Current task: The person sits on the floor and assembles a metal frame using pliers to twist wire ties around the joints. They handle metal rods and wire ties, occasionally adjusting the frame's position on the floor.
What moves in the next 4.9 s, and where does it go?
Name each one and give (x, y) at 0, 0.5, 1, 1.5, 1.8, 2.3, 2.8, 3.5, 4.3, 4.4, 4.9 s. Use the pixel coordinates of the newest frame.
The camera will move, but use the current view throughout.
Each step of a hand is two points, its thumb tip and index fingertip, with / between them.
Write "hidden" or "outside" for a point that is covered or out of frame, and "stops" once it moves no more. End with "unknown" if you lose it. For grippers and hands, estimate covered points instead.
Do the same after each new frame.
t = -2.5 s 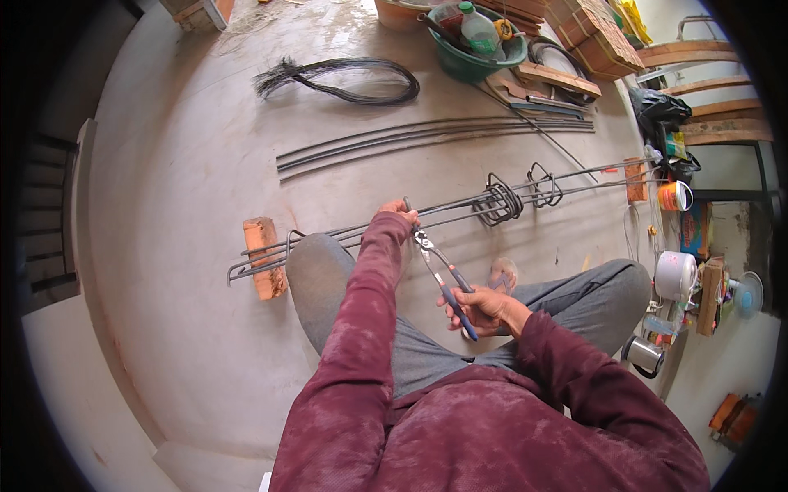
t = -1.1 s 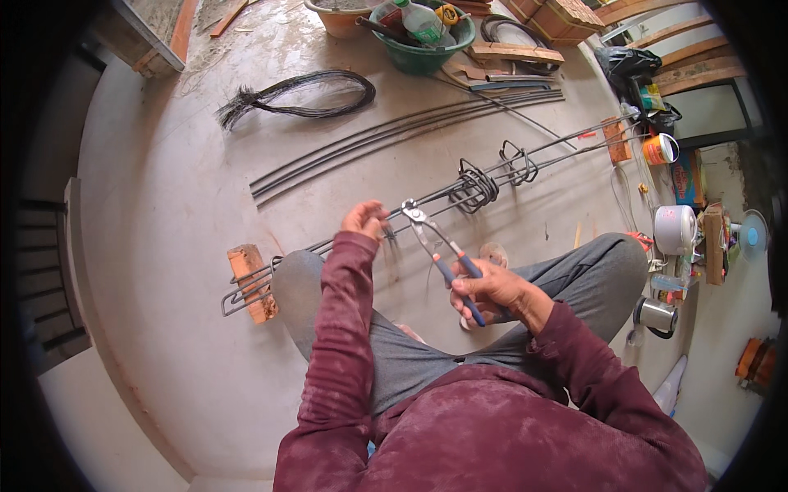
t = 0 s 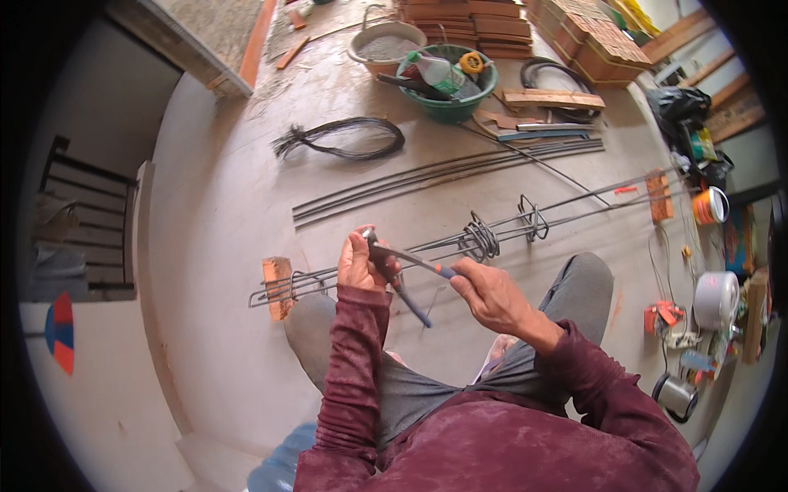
blue-handled pliers: (400, 268) (381, 325) (465, 422) (472, 420) (462, 423) (466, 440) (461, 459) (438, 451) (443, 270) (442, 270) (438, 255)
left hand: (353, 235)/(377, 230) (347, 321)/(356, 296) (452, 450)/(447, 433) (461, 453)/(452, 440) (423, 479)/(471, 409) (463, 473)/(472, 422) (459, 485)/(451, 460) (430, 462)/(427, 451) (395, 261)/(427, 266) (398, 261)/(430, 266) (432, 247)/(431, 260)
right hand: (453, 284)/(452, 275) (459, 326)/(458, 322) (513, 396)/(517, 381) (515, 401)/(527, 385) (521, 404)/(535, 386) (533, 430)/(545, 410) (519, 451)/(540, 429) (480, 450)/(504, 430) (518, 255)/(508, 218) (513, 250)/(502, 213) (481, 326)/(478, 313)

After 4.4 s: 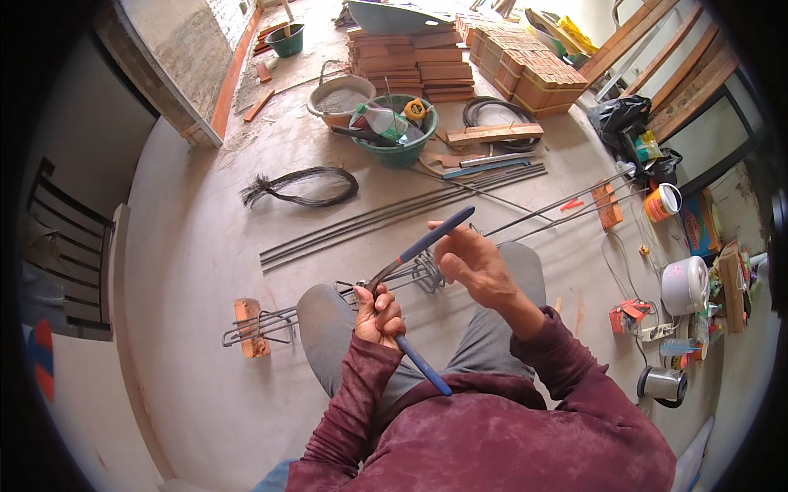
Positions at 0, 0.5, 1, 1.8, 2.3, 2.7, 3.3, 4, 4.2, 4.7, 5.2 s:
blue-handled pliers: (392, 290) (386, 276) (387, 199) (397, 207) (383, 208) (376, 291) (368, 324) (445, 292) (467, 302) (446, 333) (577, 266)
left hand: (353, 286)/(381, 287) (379, 269)/(381, 282) (396, 195)/(390, 200) (400, 199)/(398, 205) (375, 187)/(376, 198) (355, 255)/(371, 268) (313, 333)/(370, 312) (417, 348)/(397, 304) (420, 330)/(409, 297) (420, 370)/(424, 381) (388, 348)/(386, 329)
right hand: (442, 258)/(432, 231) (436, 340)/(432, 331) (433, 358)/(434, 354) (438, 363)/(437, 360) (458, 317)/(455, 312) (421, 307)/(419, 299) (416, 317)/(421, 330) (488, 274)/(455, 273) (509, 274)/(464, 281) (456, 316)/(437, 320) (591, 260)/(578, 259)

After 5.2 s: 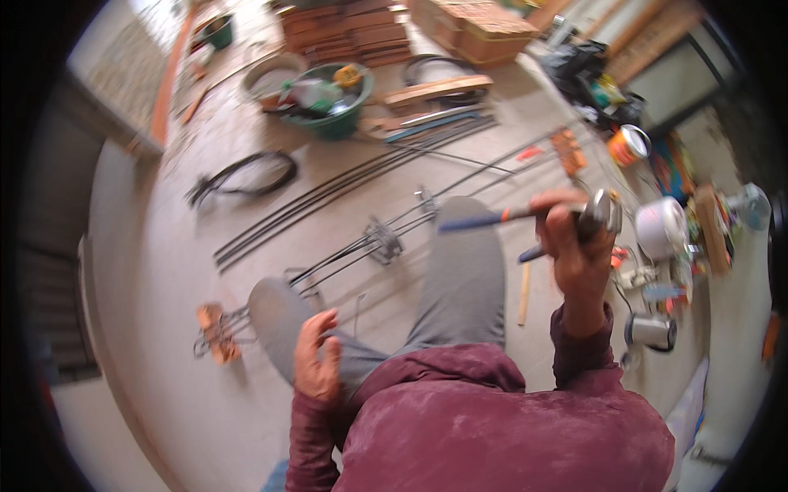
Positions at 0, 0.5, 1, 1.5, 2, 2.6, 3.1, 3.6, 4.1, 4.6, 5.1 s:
blue-handled pliers: (536, 219) (514, 254) (525, 239) (525, 240) (527, 246) (542, 260) (568, 227) (528, 236) (523, 242) (520, 243) (490, 246)
left hand: (337, 336)/(334, 315) (317, 323)/(318, 319) (313, 324)/(315, 323) (317, 324)/(316, 321) (326, 319)/(324, 314) (493, 307)/(487, 289) (395, 280)/(392, 247) (314, 323)/(312, 314) (323, 319)/(319, 310) (327, 313)/(324, 303) (396, 310)/(400, 283)
right hand: (553, 210)/(536, 210) (513, 246)/(514, 252) (528, 233)/(524, 242) (526, 234)/(523, 241) (529, 235)/(524, 244) (570, 232)/(541, 247) (574, 221)/(566, 218) (523, 229)/(518, 236) (521, 236)/(517, 240) (521, 235)/(517, 242) (523, 209)/(495, 222)

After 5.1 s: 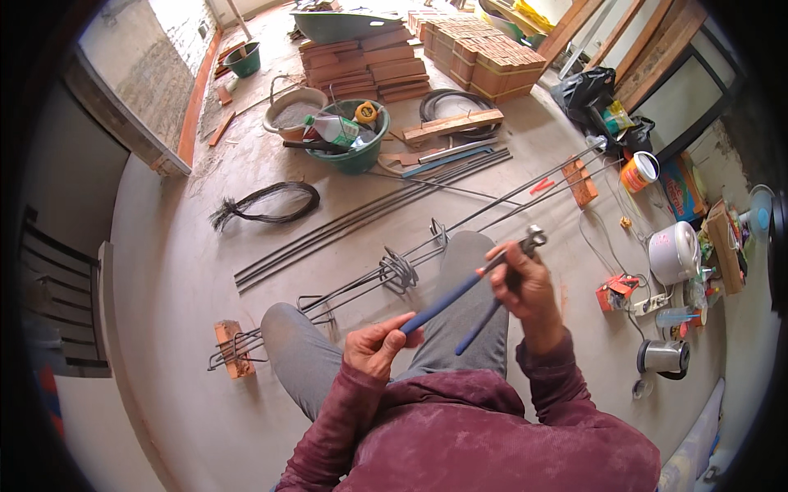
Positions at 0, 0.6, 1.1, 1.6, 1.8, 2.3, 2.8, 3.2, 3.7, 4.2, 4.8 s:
blue-handled pliers: (486, 277) (583, 234) (559, 264) (587, 278) (591, 279) (611, 290) (634, 278) (592, 247) (553, 248) (453, 337) (427, 360)
long rebar frame: (368, 282) (368, 282) (368, 282) (368, 282) (355, 298) (362, 294) (367, 294) (367, 296) (366, 288) (373, 287) (376, 281)
left hand: (399, 335)/(404, 312) (256, 339)/(255, 327) (298, 354)/(247, 348) (313, 332)/(276, 311) (302, 335)/(283, 314) (320, 321)/(304, 304) (320, 325)/(309, 306) (330, 325)/(314, 304) (346, 317)/(315, 292) (351, 304)/(331, 284) (252, 315)/(274, 295)
right hand: (518, 241)/(492, 255) (605, 223)/(591, 218) (550, 266)/(551, 270) (577, 287)/(577, 287) (580, 293)/(580, 292) (596, 306)/(596, 302) (624, 276)/(625, 267) (610, 238)/(610, 232) (559, 246)/(566, 251) (480, 294)/(488, 313) (424, 348)/(429, 337)

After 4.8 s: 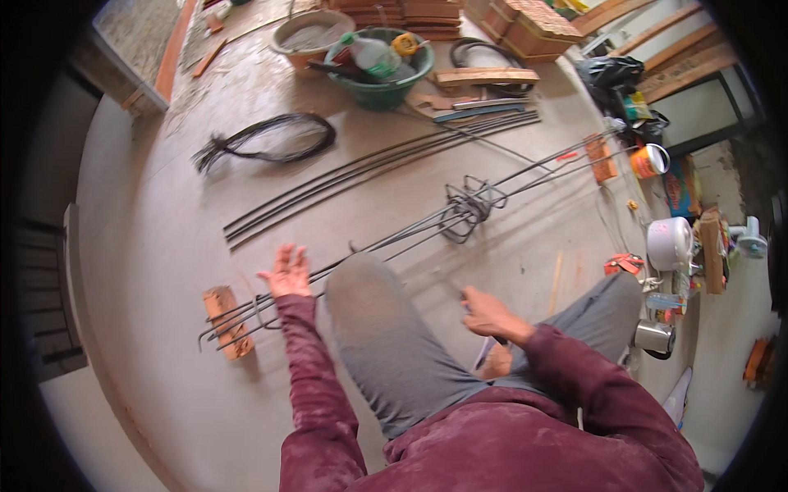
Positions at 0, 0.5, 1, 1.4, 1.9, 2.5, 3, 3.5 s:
blue-handled pliers: (480, 330) (471, 298) stops
long rebar frame: (412, 234) (423, 225) (425, 225) (431, 224) (427, 228) stops
bunch of rebar stirrups: (467, 210) (467, 210) (473, 207) (503, 182) (524, 180) stops
single rebar stirrup: hidden hidden (459, 220) (459, 220) (465, 219) (476, 206) (469, 207) (467, 206)
left hand: (254, 271)/(282, 245) (409, 254)/(406, 237) (417, 242)/(413, 240) (420, 244)/(416, 244) (440, 255)/(427, 231) (472, 245)/(446, 220) unknown
right hand: (465, 314)/(469, 301) (456, 285)/(453, 277) (467, 209)/(473, 205) (512, 185)/(517, 180) (473, 218)/(481, 207) (484, 213)/(493, 208) (476, 216)/(484, 207) (476, 215)/(481, 209)

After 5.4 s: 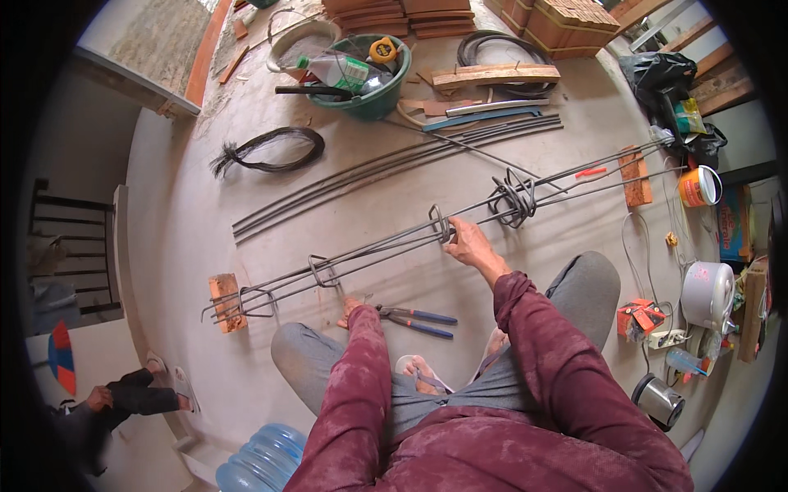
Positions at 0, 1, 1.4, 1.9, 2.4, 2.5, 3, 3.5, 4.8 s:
short wire tie: (343, 317) (421, 276) (462, 236) (446, 239) (452, 234) (457, 233) (451, 261) (445, 254) (449, 246)
left hand: (365, 301)/(363, 307) (415, 255)/(412, 254) (443, 238)/(437, 228) (443, 234)/(440, 233) (454, 229)/(445, 233) (455, 228)/(444, 234) (447, 227)/(432, 231) (438, 226)/(412, 225) (445, 230)/(434, 226)
right hand: (450, 246)/(450, 221) (443, 298)/(437, 301) (484, 236)/(488, 238) (452, 240)/(461, 236) (455, 236)/(461, 236) (458, 236)/(465, 235) (461, 287)/(461, 293) (451, 268)/(451, 274) (453, 261)/(461, 246)

